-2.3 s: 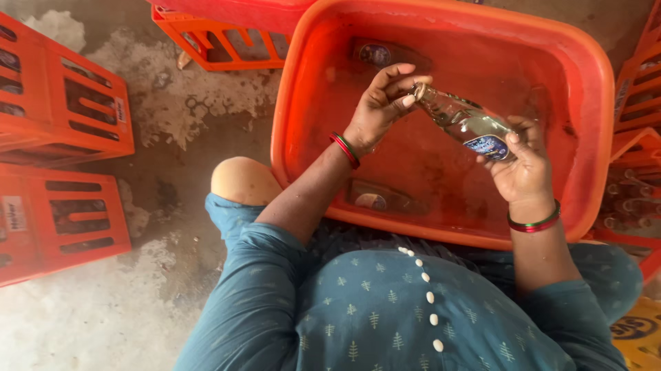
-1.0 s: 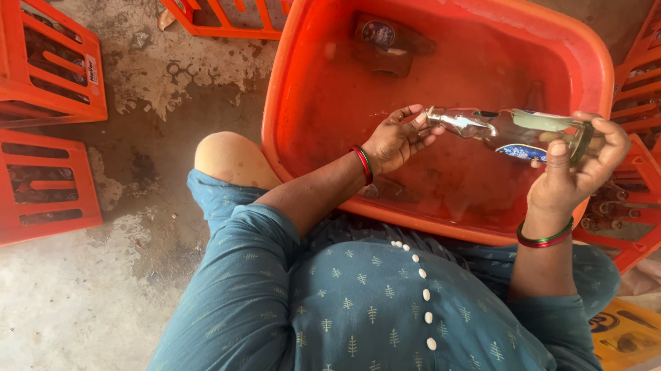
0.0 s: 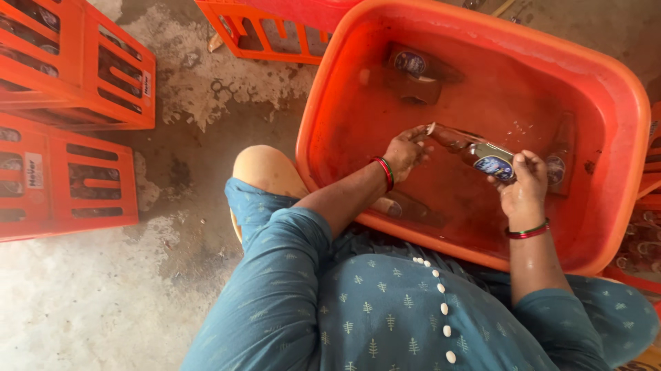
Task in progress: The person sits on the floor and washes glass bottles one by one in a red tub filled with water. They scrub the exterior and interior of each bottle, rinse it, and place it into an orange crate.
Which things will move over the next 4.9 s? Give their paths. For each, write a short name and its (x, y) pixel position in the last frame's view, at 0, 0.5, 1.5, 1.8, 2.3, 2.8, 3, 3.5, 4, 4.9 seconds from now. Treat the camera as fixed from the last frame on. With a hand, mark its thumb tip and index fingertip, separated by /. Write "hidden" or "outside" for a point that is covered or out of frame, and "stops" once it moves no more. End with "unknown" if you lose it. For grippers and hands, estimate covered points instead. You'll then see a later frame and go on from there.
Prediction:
clear glass bottle with blue label: (477, 154) (477, 155) (520, 140) (534, 142) (548, 146) (527, 130) (509, 122) (517, 111) (532, 122) (537, 111)
left hand: (419, 148)/(423, 129) (423, 151)/(428, 124) (441, 128)/(447, 132) (448, 133)/(453, 138) (425, 165)/(428, 153) (465, 108)/(450, 117) (459, 92)/(467, 107) (497, 62)/(503, 45) (539, 122)/(540, 59) (542, 109)/(534, 68)
right hand: (520, 154)/(527, 152) (514, 160)/(515, 159) (584, 141)/(597, 123) (600, 145)/(618, 118) (608, 153)/(632, 117) (551, 147)/(570, 128) (527, 140)/(544, 121) (510, 168)/(559, 129) (510, 179)/(556, 133) (506, 151)/(524, 128)

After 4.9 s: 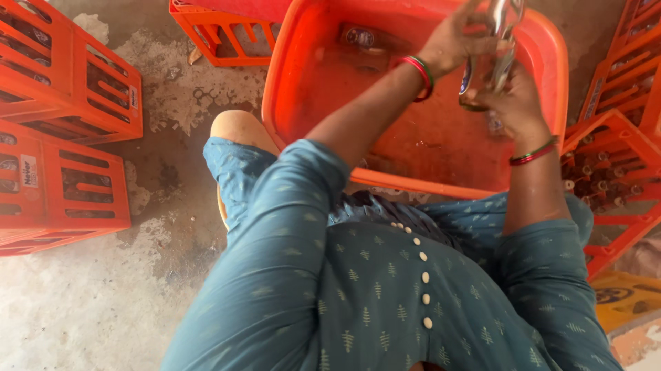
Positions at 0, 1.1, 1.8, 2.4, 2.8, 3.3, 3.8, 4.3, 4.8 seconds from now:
clear glass bottle with blue label: (494, 52) (452, 98) (449, 84) (482, 61) (479, 57) (471, 75) (462, 86) (467, 89) (486, 83)
left hand: (498, 49)/(488, 14) (455, 104)/(446, 85) (457, 73)/(440, 61) (495, 34)/(490, 20) (453, 11)/(466, 29) (420, 43)/(430, 61) (415, 69)/(422, 85) (418, 75)/(430, 94) (429, 71)/(440, 73)
right hand: (469, 92)/(483, 69) (442, 118)/(448, 123) (434, 120)/(454, 96) (450, 103)/(465, 74) (517, 76)/(502, 64) (536, 68)/(514, 75) (545, 60)/(510, 69) (518, 70)/(510, 73) (557, 58)/(529, 73)

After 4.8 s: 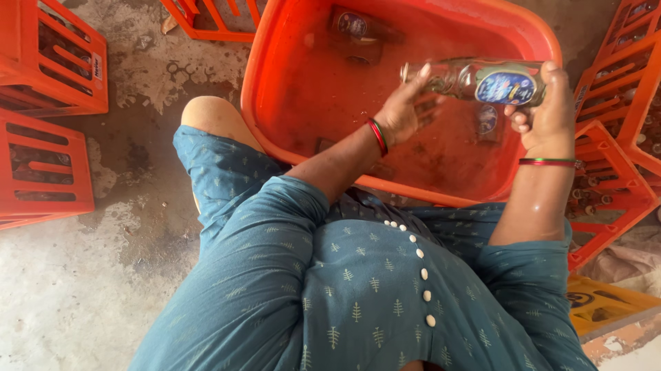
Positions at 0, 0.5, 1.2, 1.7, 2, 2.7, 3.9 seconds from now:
clear glass bottle with blue label: (480, 81) (482, 72) (490, 78) (443, 85) (414, 118) (422, 130) (438, 90)
left hand: (426, 64)/(434, 67) (438, 44)/(450, 56) (451, 58)/(464, 47) (419, 50)/(422, 47) (405, 97)/(402, 89) (409, 125)/(408, 112) (445, 73)/(435, 55)
right hand: (552, 62)/(521, 75) (581, 60)/(511, 89) (557, 71)/(517, 88) (458, 129)/(465, 89) (419, 153)/(425, 121) (429, 163)/(429, 149) (424, 136)/(444, 101)

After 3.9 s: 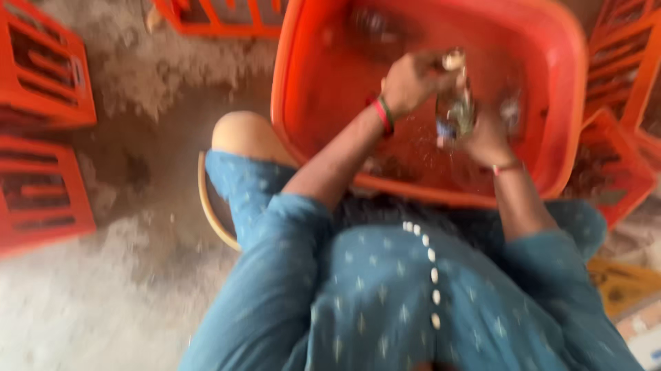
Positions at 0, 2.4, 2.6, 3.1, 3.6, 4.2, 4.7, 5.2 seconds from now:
clear glass bottle with blue label: (455, 101) (567, 17) (565, 27) (543, 68) (498, 101) (502, 123) (498, 102) (430, 127)
left hand: (467, 85)/(452, 66) (452, 44)/(469, 63) (455, 46)/(466, 71) (445, 63)/(451, 94) (480, 66)/(477, 41) (607, 77)/(571, 72) (534, 70)/(513, 52) (423, 115)/(417, 107)
right hand: (441, 146)/(460, 111) (597, 8)/outside (593, 17)/(606, 3) (594, 63)/(594, 60) (541, 107)/(499, 109) (508, 130)/(474, 118) (475, 134)/(505, 90) (430, 159)/(447, 134)

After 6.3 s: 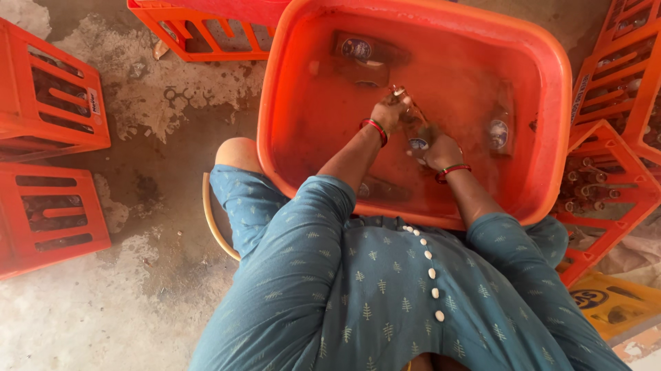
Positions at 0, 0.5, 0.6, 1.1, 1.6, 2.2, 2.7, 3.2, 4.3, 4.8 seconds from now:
clear glass bottle with blue label: (414, 124) (448, 102) (456, 95) (452, 98) (454, 84) (494, 59) (511, 53) (489, 54) (501, 62) (509, 69)
left hand: (408, 101)/(405, 96) (466, 85)/(465, 51) (474, 75)/(478, 41) (425, 47)/(415, 64) (409, 59)/(412, 47) (413, 65)/(417, 45) (417, 71)/(422, 63) (416, 67)/(423, 71) (432, 69)/(439, 45) (418, 84)/(424, 62)
right hand: (409, 154)/(428, 134) (417, 130)/(447, 99) (423, 123)/(451, 92) (461, 129)/(464, 97) (457, 128)/(486, 77) (543, 67)/(541, 46) (565, 44)/(560, 24) (546, 52)/(526, 25) (543, 85)/(544, 52) (548, 95)/(566, 50)

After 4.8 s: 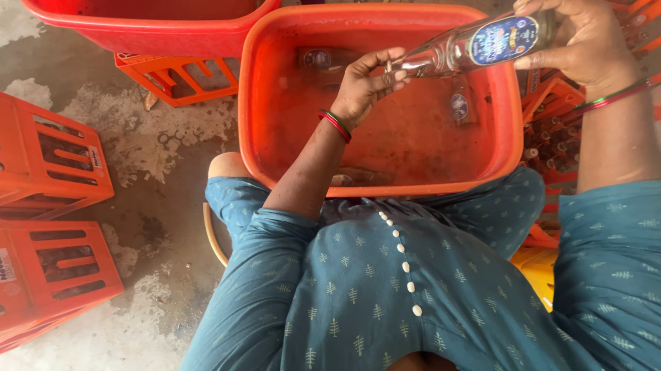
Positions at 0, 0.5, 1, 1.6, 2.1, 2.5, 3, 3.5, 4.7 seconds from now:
clear glass bottle with blue label: (477, 47) (431, 69) (438, 64) (548, 186) hidden hidden hidden hidden hidden
clear glass bottle with blue label: (320, 79) (320, 79) (320, 79) (320, 79) (320, 79) (312, 93) (304, 106) (308, 99) (432, 105)
left hand: (397, 76)/(400, 54) (443, 105)/(427, 56) (436, 92)/(434, 69) (300, 141)/(296, 133) (309, 104)/(303, 88) (304, 101)/(306, 81) (285, 116)/(291, 95) (297, 94)/(292, 77) (367, 87)/(366, 78)
right hand: (517, 65)/(524, 21) (420, 99)/(453, 45) (521, 89)/(513, 85) (563, 179)/(569, 176) (530, 152)/(534, 144) (569, 155)/(579, 146) outside (604, 131)/(605, 125) (450, 91)/(433, 101)

